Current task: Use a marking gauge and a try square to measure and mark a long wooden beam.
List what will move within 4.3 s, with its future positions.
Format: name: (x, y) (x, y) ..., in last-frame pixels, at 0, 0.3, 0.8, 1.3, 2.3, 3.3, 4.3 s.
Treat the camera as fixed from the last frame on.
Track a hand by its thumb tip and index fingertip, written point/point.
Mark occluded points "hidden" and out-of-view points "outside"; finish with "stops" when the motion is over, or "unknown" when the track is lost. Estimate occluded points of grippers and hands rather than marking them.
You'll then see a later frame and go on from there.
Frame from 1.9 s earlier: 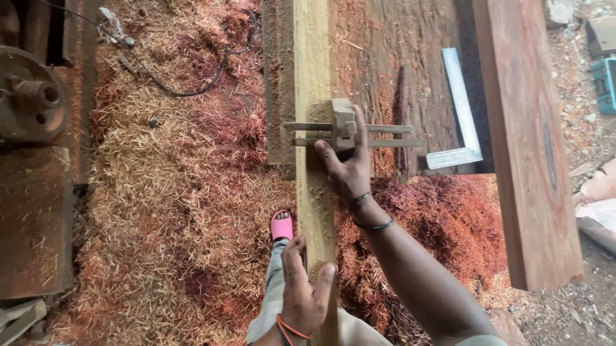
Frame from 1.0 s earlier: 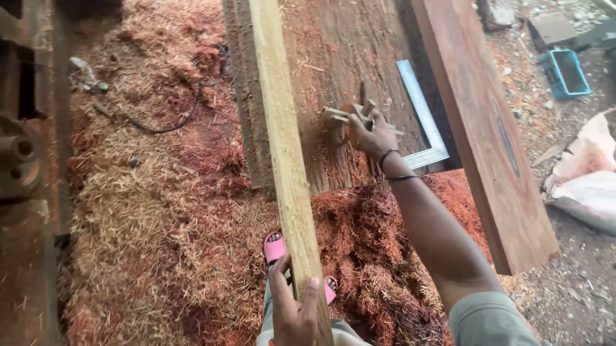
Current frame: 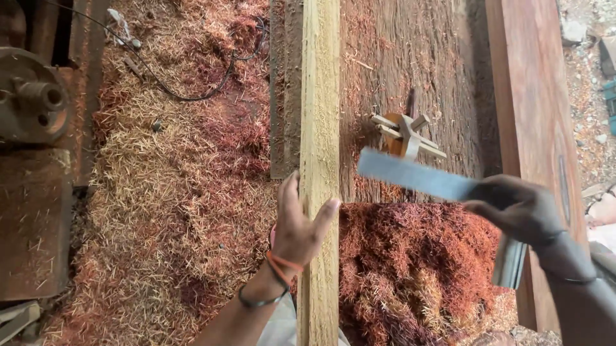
steel try square: (452, 187) (430, 181) (419, 175) (415, 174) (417, 171) (411, 170) (417, 171)
left hand: (332, 199)/(294, 170) (338, 184)/(302, 164) (325, 181)/(309, 160) (322, 182)/(311, 161) (323, 184)/(310, 163) (320, 180)/(313, 159) (324, 183)/(310, 164)
right hand: (473, 205)/(477, 190) (444, 200)/(448, 181) (435, 195)/(439, 170) (433, 195)/(437, 169) (432, 192)/(440, 167) (427, 191)/(433, 171) (433, 192)/(437, 167)

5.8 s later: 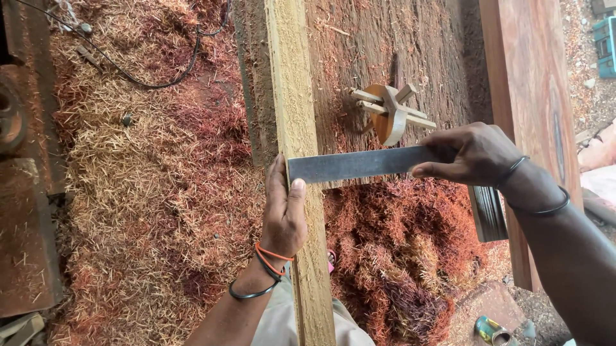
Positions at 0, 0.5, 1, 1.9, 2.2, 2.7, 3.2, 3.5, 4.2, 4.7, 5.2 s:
wooden marking gauge: (389, 113) (389, 113) (396, 116) (353, 327) outside outside outside outside outside (262, 340) outside
steel try square: (402, 161) (485, 77) (444, 105) stops
left hand: (297, 181)/(284, 153) (292, 178)/(283, 153) (292, 178)/(285, 153) (269, 301)/(265, 267) outside/(275, 293) outside outside/(301, 326) outside/(294, 345) outside outside/(249, 305) (253, 275)/(240, 191)
right hand: (419, 178)/(422, 151) (472, 103)/(480, 110) (397, 121)/(419, 103) (327, 287)/(365, 252) (304, 329)/(346, 293) outside outside/(309, 302) outside/(311, 326) outside/(314, 339) (270, 262)/(311, 218) (275, 327)/(319, 273)

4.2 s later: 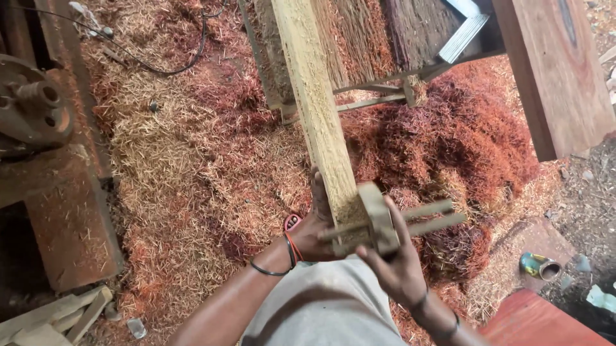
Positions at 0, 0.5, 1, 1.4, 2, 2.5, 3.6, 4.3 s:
wooden marking gauge: (379, 220) (350, 107) (370, 146) (329, 49) outside outside outside outside
left hand: (356, 251)/(351, 201) (357, 250)/(324, 179) (319, 173)/(294, 101) (305, 135)/(280, 43) (290, 99)/(270, 23) (274, 3)/outside outside outside
right hand: (357, 245)/(387, 193) (334, 136)/(360, 85) (350, 190)/(377, 139) (319, 123)/(349, 73) outside (294, 26)/outside outside outside

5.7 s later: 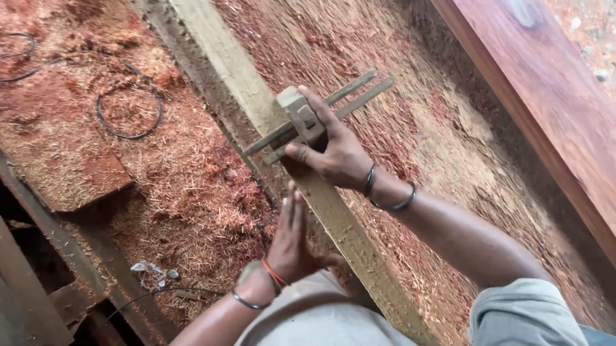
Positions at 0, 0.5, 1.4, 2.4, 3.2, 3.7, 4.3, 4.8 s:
wooden marking gauge: (302, 117) (385, 235) (285, 84) outside outside outside (213, 10) outside
left hand: (342, 264)/(294, 194) (297, 178)/(237, 92) (271, 148)/(213, 70) (241, 116)/(194, 43) (222, 151)/(227, 92) (158, 37)/(163, 18) outside (155, 9)/outside
right hand: (291, 158)/(304, 92) (372, 269)/(386, 210) (276, 117)/(286, 60) (186, 7)/outside outside outside (201, 39)/outside outside

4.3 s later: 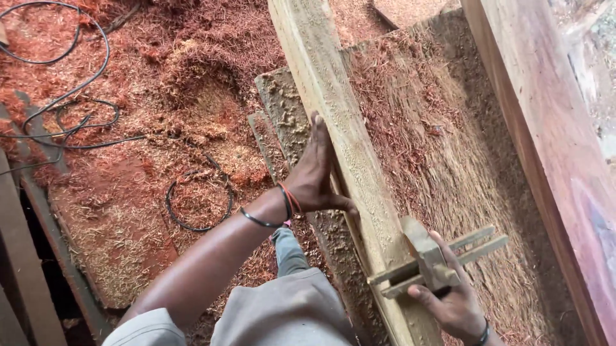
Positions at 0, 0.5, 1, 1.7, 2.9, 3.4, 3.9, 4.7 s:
wooden marking gauge: (430, 258) (382, 134) (395, 201) (333, 34) (338, 46) outside (364, 90) outside
left hand: (355, 211)/(316, 118) (351, 218)/(341, 137) (311, 126)/(271, 12) (317, 150)/(304, 53) (303, 97)/outside (308, 112)/(273, 17) (307, 108)/(269, 8) (312, 110)/(282, 23)
right hand: (412, 291)/(436, 235) (360, 171)/(389, 110) (376, 232)/(398, 179) (314, 71)/(339, 8) (318, 75)/(341, 17) outside (349, 117)/(374, 71) outside

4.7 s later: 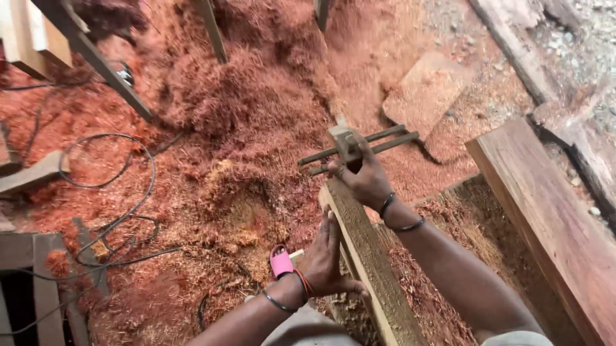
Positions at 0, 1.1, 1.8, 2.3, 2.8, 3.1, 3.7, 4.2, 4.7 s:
wooden marking gauge: (347, 148) (364, 227) (358, 218) (353, 220) (355, 223) (346, 216) (352, 219) (363, 227) (353, 227)
left hand: (361, 295)/(329, 213) (356, 292)/(376, 266) (349, 281)/(368, 269) (351, 298)/(354, 269) (356, 293)/(367, 266) (358, 305)/(365, 273) (356, 301)/(365, 275) (362, 312)/(364, 268) (370, 318)/(362, 266)
right hand: (331, 167)/(349, 127) (344, 235)/(369, 213) (336, 227)/(362, 211) (335, 228)/(359, 212) (335, 231)/(357, 215) (331, 226)/(350, 210) (334, 229)/(358, 213) (343, 235)/(371, 215) (339, 238)/(358, 220)

